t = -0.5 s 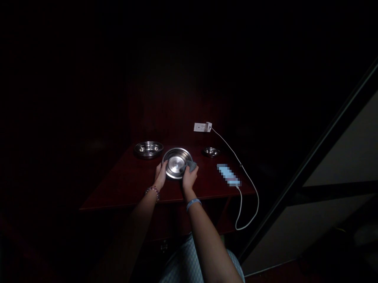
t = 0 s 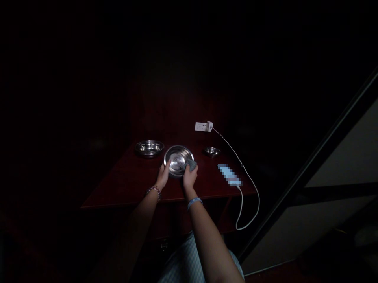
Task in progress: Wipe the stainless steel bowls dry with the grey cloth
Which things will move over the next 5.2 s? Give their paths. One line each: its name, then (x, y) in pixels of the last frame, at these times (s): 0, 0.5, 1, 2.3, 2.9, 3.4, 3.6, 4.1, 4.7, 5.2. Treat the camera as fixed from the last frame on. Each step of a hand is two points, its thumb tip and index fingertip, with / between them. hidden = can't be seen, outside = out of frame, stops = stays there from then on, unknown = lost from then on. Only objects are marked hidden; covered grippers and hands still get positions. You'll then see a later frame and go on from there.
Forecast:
grey cloth: (191, 164) (191, 164) (186, 165) (184, 167) (185, 166) (184, 166) (183, 165) (185, 165) (187, 165) (188, 165)
left hand: (170, 159)/(172, 157) (177, 163)/(176, 159) (173, 161)/(170, 155) (171, 160)/(166, 155) (177, 164)/(175, 158) (178, 166)/(175, 159) (176, 165)/(173, 158) (174, 164)/(174, 159) (171, 165)/(171, 158) (173, 162)/(168, 154)
right hand: (189, 165)/(190, 164) (189, 164)/(191, 164) (181, 165)/(186, 164) (184, 164)/(185, 166) (186, 164)/(187, 166) (184, 164)/(185, 165) (180, 165)/(185, 164) (183, 165)/(186, 165) (186, 165)/(188, 164) (186, 164)/(188, 164)

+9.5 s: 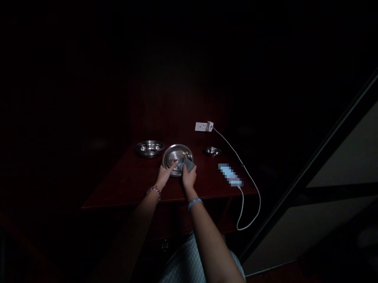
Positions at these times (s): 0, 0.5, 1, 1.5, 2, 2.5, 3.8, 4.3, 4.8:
left hand: (177, 162)/(173, 156) (178, 162)/(173, 156) (177, 161)/(173, 156) (176, 160)/(172, 156) (170, 158)/(171, 158) (172, 160)/(171, 159) (180, 167)/(178, 162) (176, 167)/(176, 162) (174, 166)/(173, 161)

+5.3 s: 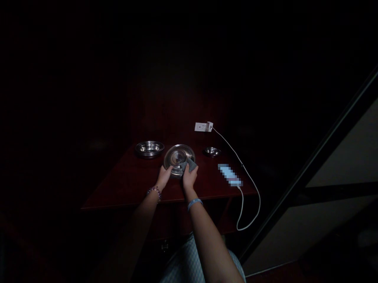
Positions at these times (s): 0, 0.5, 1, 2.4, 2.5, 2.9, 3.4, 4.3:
left hand: (173, 165)/(173, 161) (172, 164)/(172, 161) (171, 165)/(171, 161) (170, 162)/(168, 155) (170, 162)/(169, 156) (173, 162)/(172, 159) stops

